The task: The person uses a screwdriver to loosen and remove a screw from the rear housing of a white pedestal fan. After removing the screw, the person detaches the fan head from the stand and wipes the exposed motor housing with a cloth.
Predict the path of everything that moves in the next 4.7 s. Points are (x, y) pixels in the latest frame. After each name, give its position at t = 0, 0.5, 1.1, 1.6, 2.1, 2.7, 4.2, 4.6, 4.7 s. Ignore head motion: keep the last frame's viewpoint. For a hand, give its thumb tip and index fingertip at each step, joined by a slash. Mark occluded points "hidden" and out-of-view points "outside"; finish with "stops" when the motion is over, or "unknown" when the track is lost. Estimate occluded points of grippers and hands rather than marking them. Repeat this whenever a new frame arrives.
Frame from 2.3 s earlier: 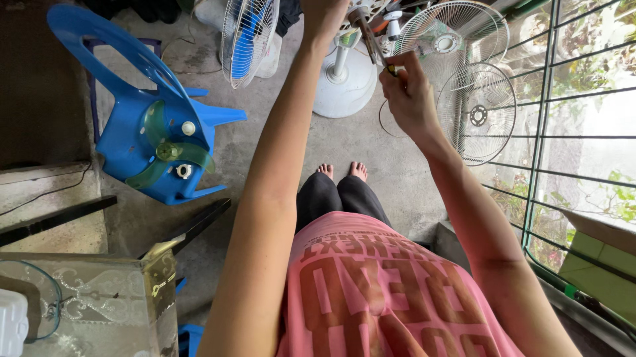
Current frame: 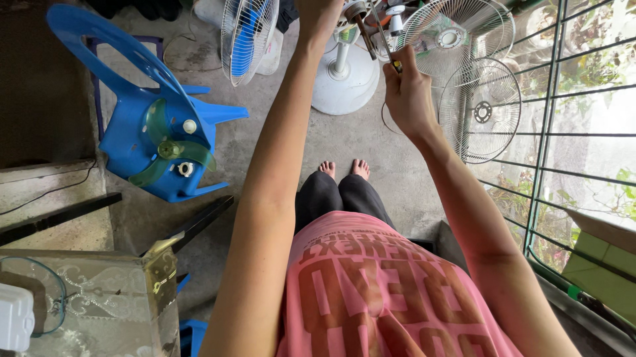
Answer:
yellow and black screwdriver: (392, 58) (393, 58) (406, 70) (232, 199) (169, 279) (158, 257) (371, 51) (396, 37) (403, 35)
small metal screw: (119, 294) (119, 294) hidden hidden hidden hidden (324, 37) (331, 7) (337, 6)
right hand: (390, 64)/(392, 58) (403, 54)/(392, 59) (408, 79)/(404, 75) (242, 203)/(237, 203) (176, 285)/(172, 280) (163, 266)/(161, 258) (356, 65)/(369, 50) (383, 56)/(391, 41) (389, 54)/(398, 39)

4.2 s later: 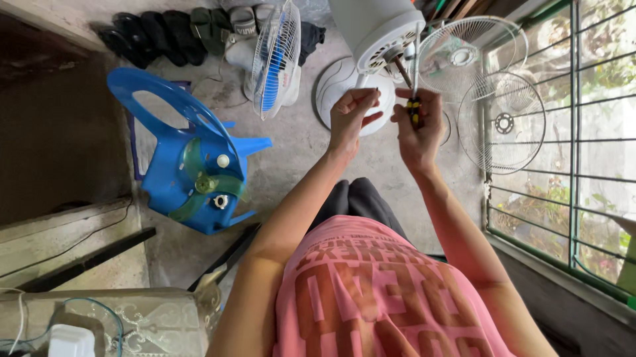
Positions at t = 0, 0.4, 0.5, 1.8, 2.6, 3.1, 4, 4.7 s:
yellow and black screwdriver: (414, 94) (436, 81) (443, 78) (439, 78) (424, 94) (413, 107) (407, 106) (408, 104)
small metal screw: (378, 90) (387, 66) (392, 64) (398, 49) (388, 50) (388, 54) stops
left hand: (374, 96)/(376, 93) (383, 78)/(379, 73) (385, 76)/(382, 71) (382, 62)/(375, 60) (378, 65)/(374, 68) (372, 66)/(371, 69) (370, 66)/(373, 68) (373, 64)/(376, 65)
right hand: (400, 107)/(413, 94) (424, 97)/(432, 84) (430, 95)/(439, 82) (432, 93)/(436, 82) (424, 107)/(426, 96) (418, 123)/(416, 99) (414, 117)/(409, 98) (414, 115)/(409, 97)

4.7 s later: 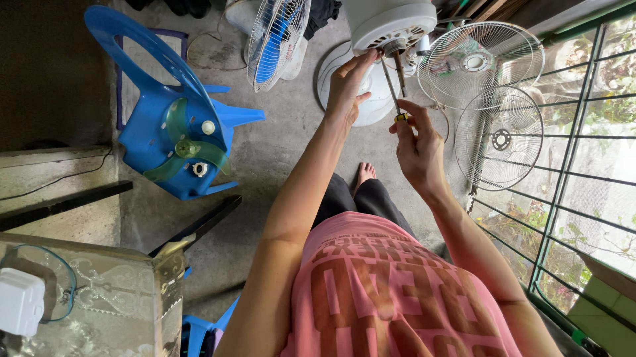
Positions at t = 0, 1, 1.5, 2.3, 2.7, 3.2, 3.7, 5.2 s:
yellow and black screwdriver: (397, 110) (389, 106) (387, 107) (389, 108) (385, 107) (381, 105) (384, 107) (386, 107)
right hand: (402, 123)/(401, 103) (383, 122)/(397, 106) (385, 119)/(394, 104) (386, 120)/(396, 110) (381, 120)/(395, 107) (379, 119)/(387, 106) (381, 125)/(395, 109) (375, 120)/(393, 105)

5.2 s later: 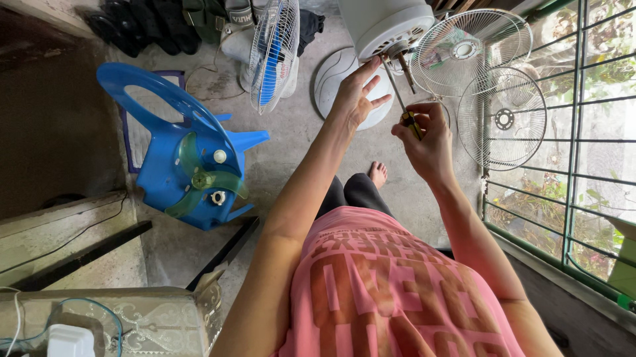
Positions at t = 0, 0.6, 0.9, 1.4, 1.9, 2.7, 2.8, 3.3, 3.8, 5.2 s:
right hand: (396, 124)/(411, 107) (405, 116)/(407, 107) (408, 117)/(405, 108) (411, 124)/(418, 108) (409, 126)/(417, 111) (407, 125)/(416, 110) (406, 125)/(415, 110) (406, 126)/(415, 110) (406, 124)/(414, 110) (401, 119)/(404, 116)

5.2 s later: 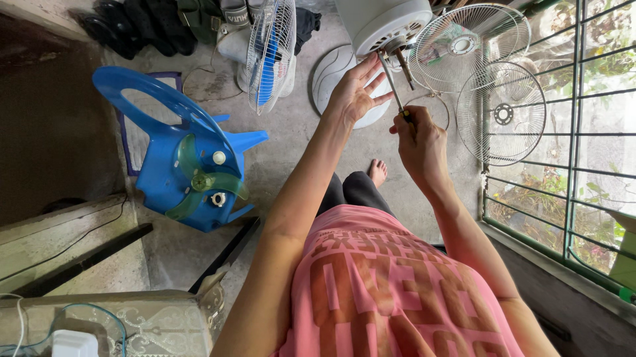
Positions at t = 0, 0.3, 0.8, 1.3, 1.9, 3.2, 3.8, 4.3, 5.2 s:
left hand: (373, 57)/(379, 54) (373, 56)/(380, 54) (376, 59)/(386, 57) (377, 60)/(385, 58) (371, 54)/(381, 54) (374, 54)/(381, 54) (373, 57)/(383, 56) (379, 64)/(387, 61) (382, 68)/(391, 64)
right hand: (401, 118)/(404, 115) (405, 112)/(393, 113) (407, 110)/(393, 110) (403, 129)/(413, 109) (409, 118)/(401, 115) (400, 125)/(413, 108) (402, 121)/(402, 117) (409, 115)/(390, 117) (403, 119)/(392, 119)

